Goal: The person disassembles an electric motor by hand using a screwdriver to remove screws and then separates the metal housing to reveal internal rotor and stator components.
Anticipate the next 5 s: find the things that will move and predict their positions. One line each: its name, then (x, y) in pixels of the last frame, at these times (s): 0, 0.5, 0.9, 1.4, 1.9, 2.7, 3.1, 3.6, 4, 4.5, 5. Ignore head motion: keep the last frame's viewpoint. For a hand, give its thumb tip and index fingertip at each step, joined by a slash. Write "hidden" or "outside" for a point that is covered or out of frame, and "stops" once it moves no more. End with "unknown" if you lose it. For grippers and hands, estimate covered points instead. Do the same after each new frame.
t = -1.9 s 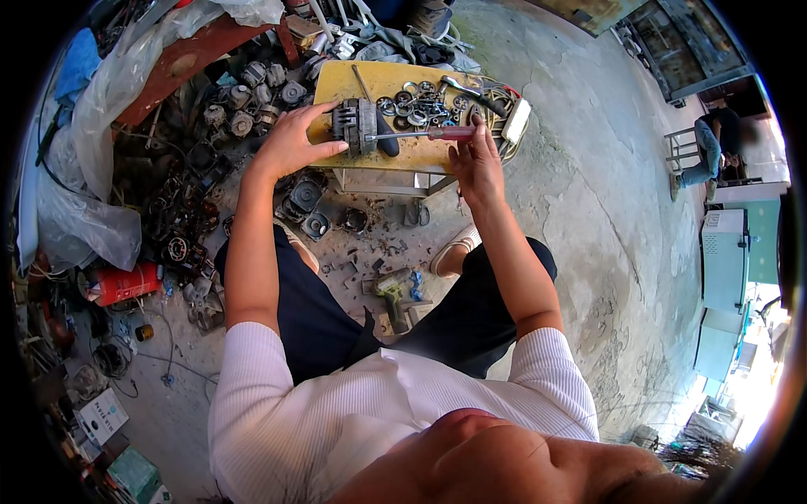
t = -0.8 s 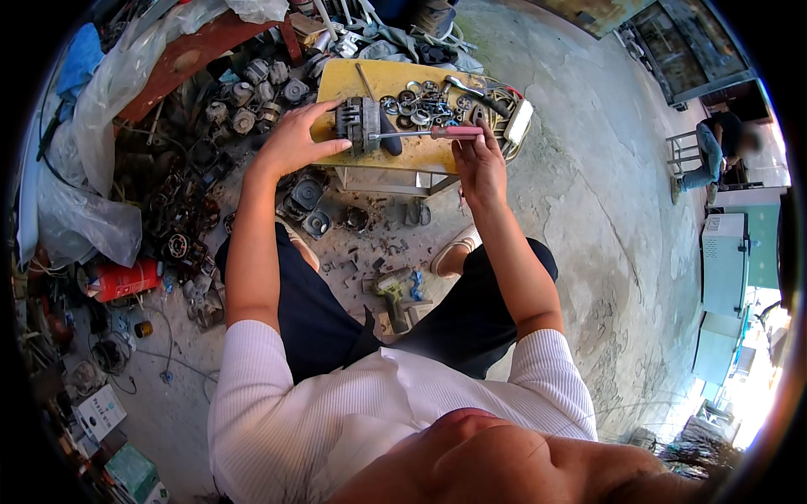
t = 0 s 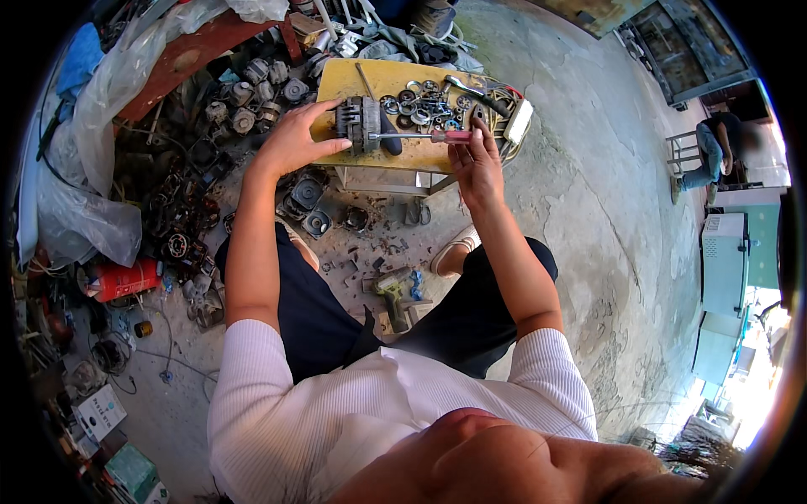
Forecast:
red-handled screwdriver: (432, 136) (432, 133) (431, 133) (431, 137) (431, 133) (429, 132) (419, 134) (419, 132) (418, 134) (418, 128) (409, 125)
square stator with copper windings: (363, 125) (363, 125) (362, 125) (362, 126) (362, 126) (360, 126) (359, 125) (359, 121) (346, 122) stops
gray metal motor end cover: (375, 125) (374, 125) (374, 125) (373, 126) (373, 126) (371, 126) (370, 124) (369, 125) (356, 124) stops
right hand: (479, 132)/(474, 120) (481, 131)/(475, 121) (475, 130)/(472, 120) (478, 130)/(472, 123) (480, 130)/(476, 119) (477, 130)/(472, 119) (468, 132)/(465, 120) (462, 132)/(463, 122) (456, 126)/(452, 116) (458, 117)/(457, 121) (453, 121)/(453, 110)

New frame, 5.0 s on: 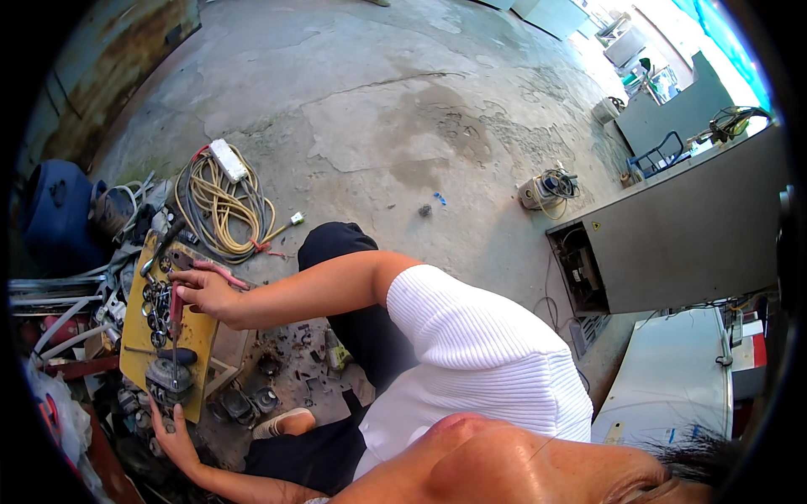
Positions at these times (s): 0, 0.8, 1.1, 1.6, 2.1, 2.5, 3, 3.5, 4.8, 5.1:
red-handled screwdriver: (175, 333) (177, 328) (180, 326) (180, 323) (176, 317) (179, 320) (178, 321) (181, 318) (187, 304) (188, 306)
right hand: (176, 290)/(169, 280) (178, 285)/(174, 278) (181, 283)/(177, 279) (178, 280)/(174, 275) (175, 273)/(169, 267) (178, 276)/(172, 268) (177, 279)/(172, 269) (182, 276)/(175, 269) (187, 262)/(179, 256) (186, 264)/(179, 256)

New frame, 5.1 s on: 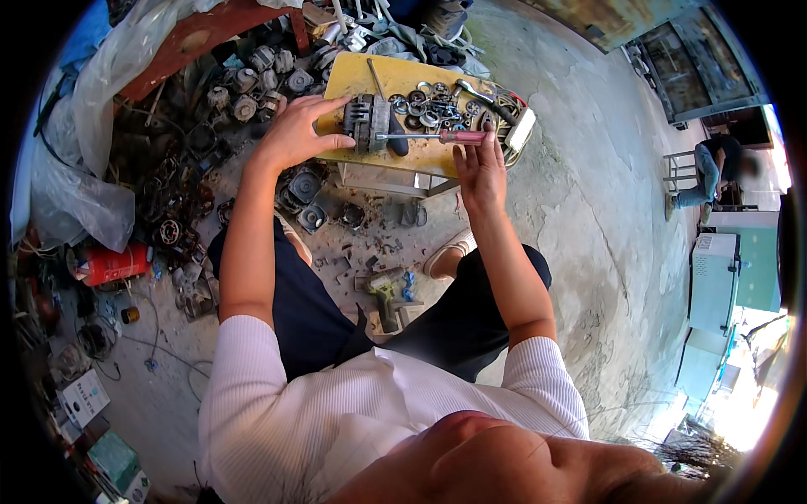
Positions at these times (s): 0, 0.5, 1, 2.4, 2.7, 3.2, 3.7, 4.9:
red-handled screwdriver: (440, 137) (440, 140) (456, 142) (409, 142) (407, 144) (407, 142) (412, 143) (424, 147)
left hand: (349, 145)/(346, 99) (351, 140)/(345, 98) (349, 140)/(344, 96) (343, 136)/(343, 130) (344, 137)/(345, 130) (340, 134)/(338, 128) (346, 158)/(344, 150) (349, 150)/(346, 142)
right hand: (491, 137)/(487, 124) (485, 141)/(481, 131) (498, 141)/(492, 129) (383, 142)/(388, 136) (382, 144)/(389, 137) (381, 145)/(386, 135) (388, 142)/(393, 135) (402, 141)/(404, 139)

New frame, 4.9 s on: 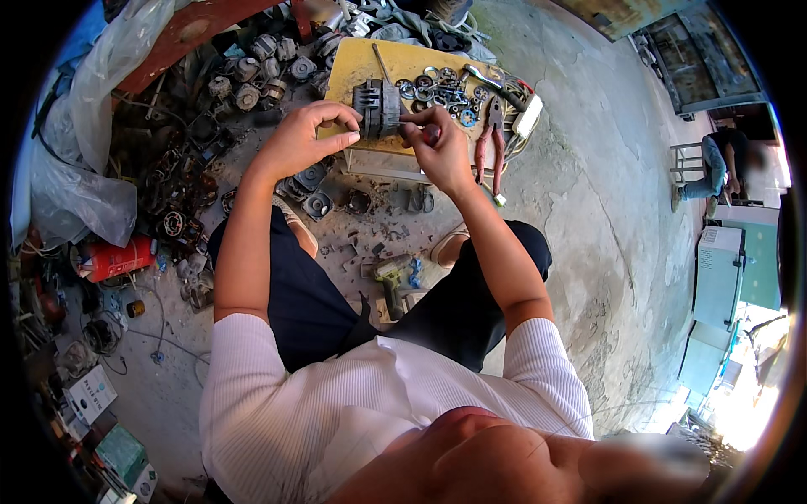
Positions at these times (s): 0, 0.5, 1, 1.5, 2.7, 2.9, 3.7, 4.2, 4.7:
red-handled screwdriver: (431, 132) (475, 116) hidden hidden (495, 116) (502, 121) (501, 125) stops
gray motor housing with rotor: (364, 107) (369, 105) (361, 99) (399, 104) (361, 110) stops
left hand: (355, 136)/(351, 128) (365, 117)/(361, 107) (429, 130)/(433, 120) (425, 109)/(428, 87) (364, 186)/(355, 160) (358, 185)/(348, 160) (342, 137)/(337, 105) (363, 145)/(358, 76) (363, 143)/(362, 78)
right hand: (408, 126)/(411, 124) (454, 113)/(460, 110) (523, 84)/(512, 92) (518, 113)/(515, 100) (467, 136)/(483, 120) (465, 145)/(485, 126) (445, 131)/(456, 100) (394, 144)/(397, 80) (390, 143)/(389, 79)

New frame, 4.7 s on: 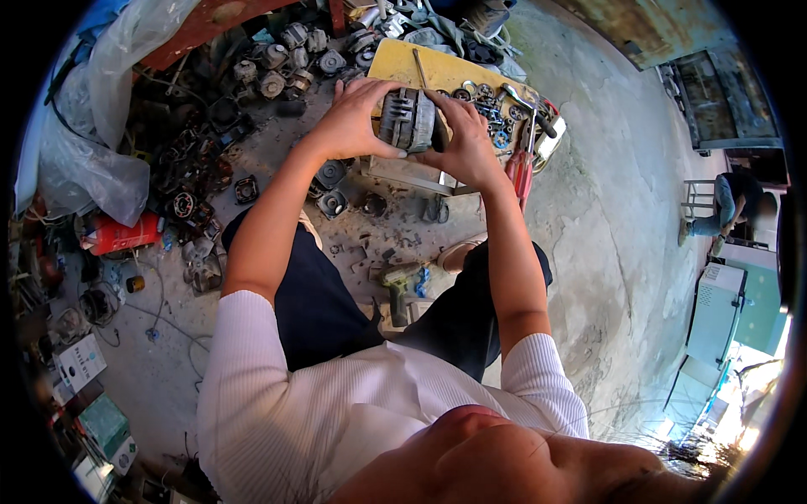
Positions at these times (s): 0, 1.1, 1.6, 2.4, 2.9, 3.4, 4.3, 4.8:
gray motor housing with rotor: (393, 118) (378, 93) (340, 75) (371, 106) (391, 124) (416, 130) (475, 84) (477, 78)
square stator with copper windings: (414, 121) (400, 97) (365, 77) (394, 105) (413, 128) (447, 123) (603, 132) (610, 136)
gray metal motor end cover: (426, 122) (482, 89) (491, 83) (413, 97) stops
left hand: (394, 152)/(400, 86) (401, 105)/(404, 79) (353, 75)/(372, 60) (391, 115)/(402, 86) (408, 153)/(414, 104) (410, 104)/(430, 106) (491, 111)/(471, 59) (496, 103)/(479, 61)
right hand: (421, 156)/(429, 92) (522, 93)/(473, 74) (529, 89)/(480, 71) (432, 111)/(445, 89) (396, 173)/(412, 114) (445, 139)/(447, 113) (621, 144)/(586, 121) (627, 149)/(591, 129)

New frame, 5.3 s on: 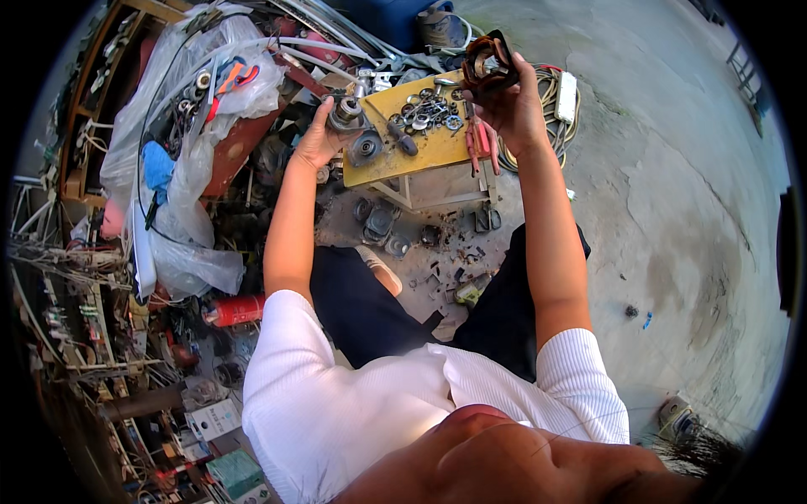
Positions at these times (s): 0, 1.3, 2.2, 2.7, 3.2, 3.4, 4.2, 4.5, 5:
gray motor housing with rotor: (347, 113) (367, 138) stops
square stator with copper windings: (488, 66) (430, 116) (390, 175) (383, 191) (402, 184) (407, 184) (373, 218) (301, 220) hidden
left hand: (331, 98)/(353, 102) (351, 129)/(344, 124) (350, 197)/(361, 185) (351, 203)/(361, 196) (368, 203)/(370, 189) (376, 208)/(379, 196) (356, 214)/(373, 201) (282, 225)/(296, 210) (340, 322)/(353, 316)
right hand: (518, 55)/(471, 68) (463, 89)/(409, 120) (407, 143)/(372, 182) (399, 160)/(368, 194) (424, 151)/(382, 191) (425, 153)/(387, 191) (377, 234)/(373, 192) (360, 194)/(351, 164) (390, 214)/(386, 212)

